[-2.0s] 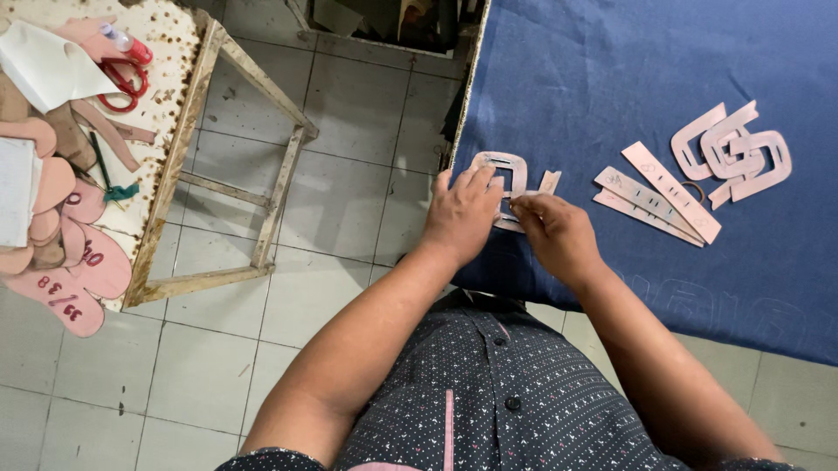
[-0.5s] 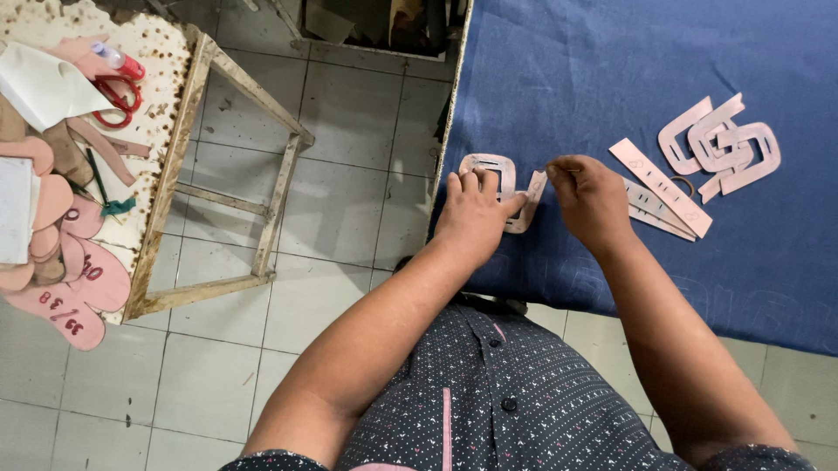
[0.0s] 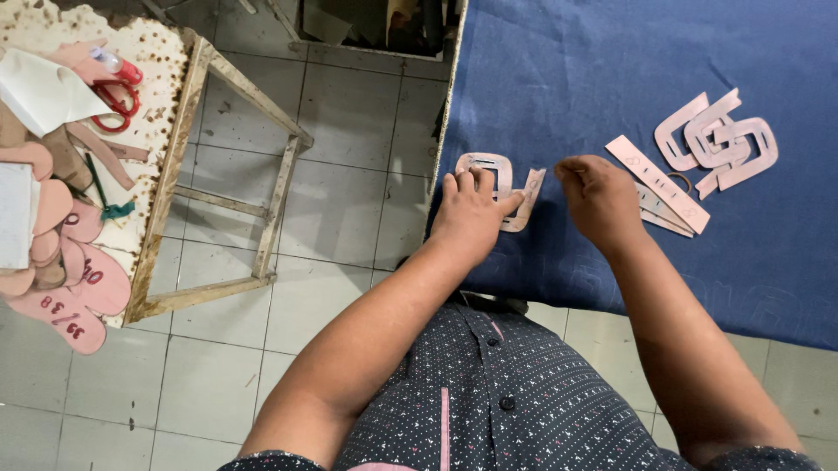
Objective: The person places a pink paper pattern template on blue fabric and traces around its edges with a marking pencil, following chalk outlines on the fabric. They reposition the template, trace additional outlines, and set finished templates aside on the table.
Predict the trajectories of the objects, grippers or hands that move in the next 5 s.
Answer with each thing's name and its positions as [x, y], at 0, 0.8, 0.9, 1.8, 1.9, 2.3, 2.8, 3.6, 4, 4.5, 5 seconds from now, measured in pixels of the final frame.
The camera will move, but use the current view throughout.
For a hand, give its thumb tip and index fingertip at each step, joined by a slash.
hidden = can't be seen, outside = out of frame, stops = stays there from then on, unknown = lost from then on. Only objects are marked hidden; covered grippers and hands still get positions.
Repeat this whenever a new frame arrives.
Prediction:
pink interlocking-loop template: [500, 191] [500, 191] [500, 191] [500, 191] [500, 191] [500, 191] [500, 191] [500, 191] [501, 186] [636, 207] [599, 214]
thin marking pencil: [557, 169] [504, 235] [512, 230] [503, 212] [506, 214] [519, 218] [491, 160] [537, 183] [559, 194] [596, 255] hidden
pink slotted paper strip: [657, 184] [657, 184] [657, 184] [657, 184] [657, 184] [657, 184] [657, 184] [668, 162] [732, 81] stops
pink slotted paper strip: [653, 204] [653, 204] [653, 204] [653, 204] [653, 204] [653, 204] [653, 204] [642, 166] [712, 103] stops
pink slotted paper strip: [657, 221] [657, 221] [657, 221] [657, 221] [657, 221] [657, 221] [657, 221] [631, 184] [692, 124] stops
pile of pink loop templates: [716, 140] [716, 140] [716, 140] [716, 140] [716, 140] [716, 140] [716, 140] [730, 132] [800, 74] stops
left hand: [490, 210]/[519, 191] [482, 213]/[485, 188] [478, 212]/[485, 187] [472, 210]/[484, 189] [486, 219]/[485, 187] [486, 220]/[484, 190] [483, 215]/[484, 185] [479, 223]/[496, 193] [534, 232]/[525, 200] [505, 237]/[484, 208] [543, 257]/[544, 227]
right hand: [560, 170]/[560, 166] [515, 244]/[512, 237] [518, 238]/[519, 232] [509, 217]/[514, 212] [510, 219]/[512, 213] [522, 222]/[525, 218] [497, 162]/[497, 155] [656, 201]/[660, 179] [571, 192]/[547, 171] [586, 245]/[591, 219] [624, 239]/[643, 219]

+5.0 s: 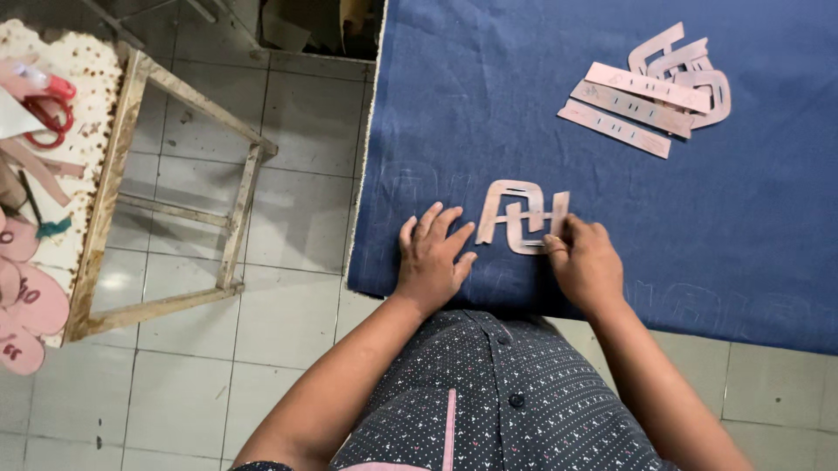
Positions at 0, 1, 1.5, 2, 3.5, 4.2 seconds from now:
pink interlocking-loop template: [524, 216] [507, 217] stops
left hand: [470, 259]/[469, 230] [454, 243]/[457, 226] [453, 241]/[458, 227] [452, 243]/[458, 227] [489, 241]/[474, 213] [498, 265]/[499, 234]
right hand: [549, 239]/[567, 219] [543, 252]/[544, 223] [542, 251]/[545, 222] [541, 251]/[544, 222] [533, 214]/[526, 200] [469, 215]/[467, 215]

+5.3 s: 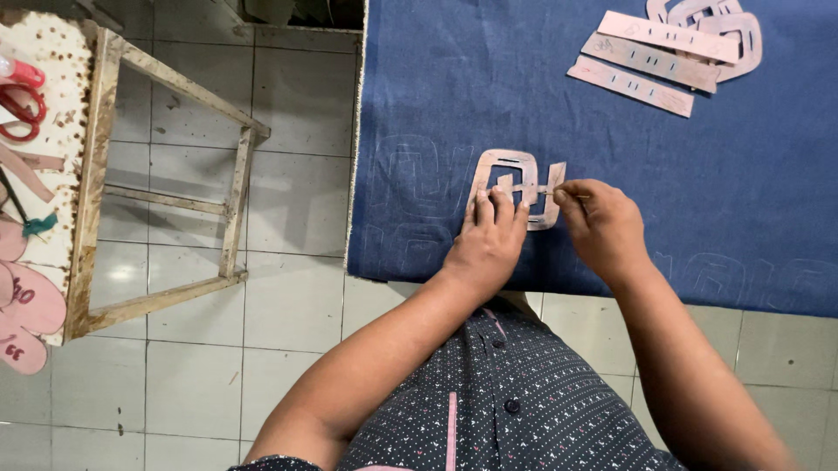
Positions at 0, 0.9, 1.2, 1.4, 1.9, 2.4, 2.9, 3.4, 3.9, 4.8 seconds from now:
thin marking pencil: [551, 192] [538, 205] [538, 185] [539, 169] [500, 191] [518, 187] [494, 219] [480, 217] [501, 180] [507, 184]
left hand: [510, 230]/[520, 198] [501, 232]/[507, 202] [502, 231]/[508, 203] [503, 232]/[509, 207] [508, 227]/[506, 195] [483, 200]/[486, 195] [478, 195]/[486, 188] [476, 197]/[487, 187] [505, 208]/[493, 181] [505, 242]/[502, 233]
right hand: [559, 194]/[563, 192] [541, 212]/[546, 206] [544, 190]/[547, 186] [544, 171]/[547, 168] [508, 198]/[508, 190] [525, 194]/[527, 188] [500, 226]/[500, 221] [488, 228]/[485, 221] [514, 190]/[512, 181] [493, 215]/[487, 208]

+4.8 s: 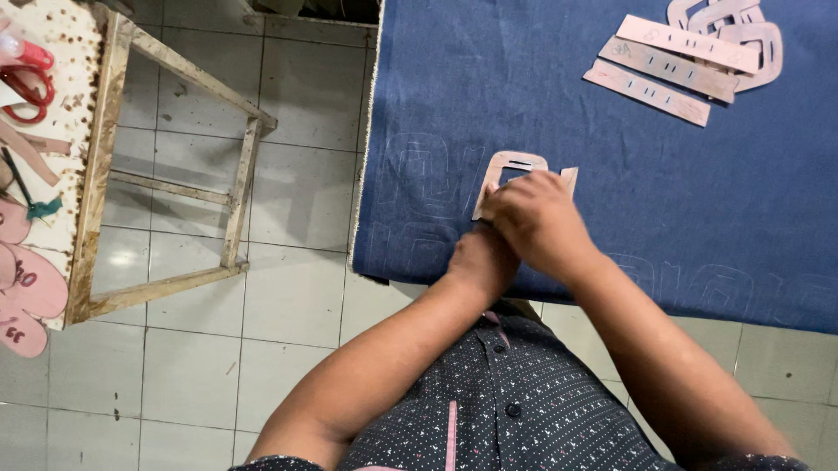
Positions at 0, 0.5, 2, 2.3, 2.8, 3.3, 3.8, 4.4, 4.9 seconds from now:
thin marking pencil: [511, 188] [514, 190] [547, 223] [557, 195] [563, 173] [578, 173] [569, 220] [533, 236] [514, 230]
left hand: [506, 246]/[504, 236] [499, 218]/[498, 213] [508, 222]/[525, 196] [503, 225]/[524, 197] [505, 224]/[524, 197] [503, 224]/[524, 197] [511, 228]/[513, 197] [486, 215]/[507, 202] [484, 213]/[506, 197]
right hand: [496, 219]/[491, 212] [522, 191]/[528, 188] [550, 230]/[553, 226] [561, 200]/[567, 197] [567, 174]/[573, 173] [580, 178]/[584, 175] [572, 224]/[578, 222] [537, 243]/[541, 237] [519, 238]/[518, 233]

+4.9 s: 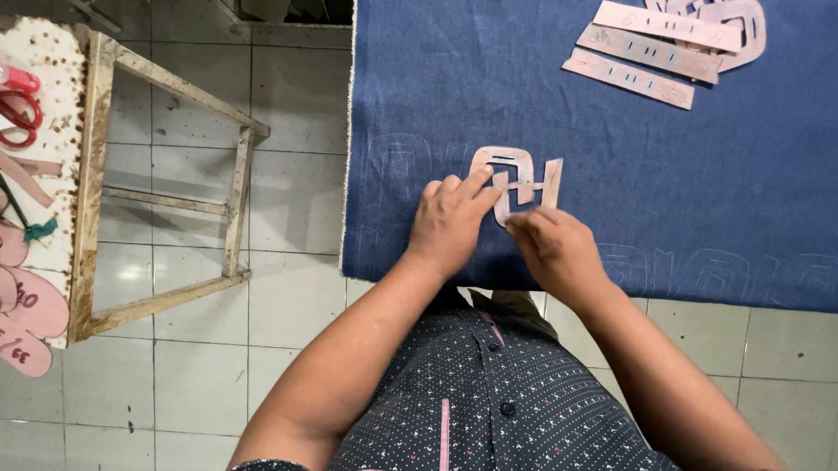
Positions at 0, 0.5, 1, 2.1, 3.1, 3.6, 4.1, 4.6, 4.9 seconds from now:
pink interlocking-loop template: [515, 187] [515, 187] [515, 187] [499, 192] [556, 193] [556, 193] [559, 193] stops
thin marking pencil: [507, 222] [534, 220] [534, 181] hidden hidden hidden hidden hidden hidden
left hand: [476, 207]/[497, 190] [503, 222]/[500, 183] [504, 219]/[499, 183] [480, 208]/[453, 160] [502, 216]/[500, 191] [501, 214]/[502, 195] stops
right hand: [512, 231]/[511, 226] [541, 227]/[543, 222] [543, 186]/[548, 180] [485, 154]/[486, 136] [583, 206]/[591, 179] [581, 207]/[597, 168] [584, 205]/[600, 158] [584, 207]/[600, 146] [585, 208]/[601, 149]

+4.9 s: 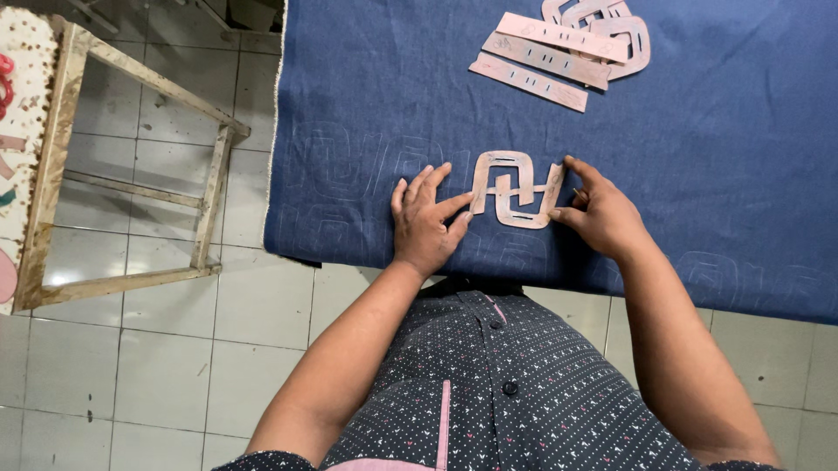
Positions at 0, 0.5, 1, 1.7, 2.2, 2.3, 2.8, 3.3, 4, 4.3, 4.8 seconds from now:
pink interlocking-loop template: [515, 190] [514, 191] [515, 191] [482, 176] stops
thin marking pencil: hidden hidden hidden hidden hidden hidden [519, 148] [546, 186] [535, 205] [522, 208] [526, 187]
left hand: [469, 220]/[471, 201] [469, 219]/[470, 200] [467, 216]/[468, 201] [515, 234]/[516, 201] [518, 241]/[524, 218] [515, 233]/[516, 208] [509, 218]/[518, 181] [509, 225]/[521, 198] [494, 220]/[501, 195] [492, 215]/[501, 205] [477, 202]/[489, 180]
right hand: [554, 217]/[572, 158] [553, 218]/[571, 158] [554, 216]/[569, 158] [499, 180]/[493, 173] [479, 197]/[474, 194] [488, 174]/[479, 172] [524, 153]/[520, 152] [553, 190]/[552, 186] [538, 213]/[541, 207] [532, 216]/[532, 207] [532, 188]/[534, 185]

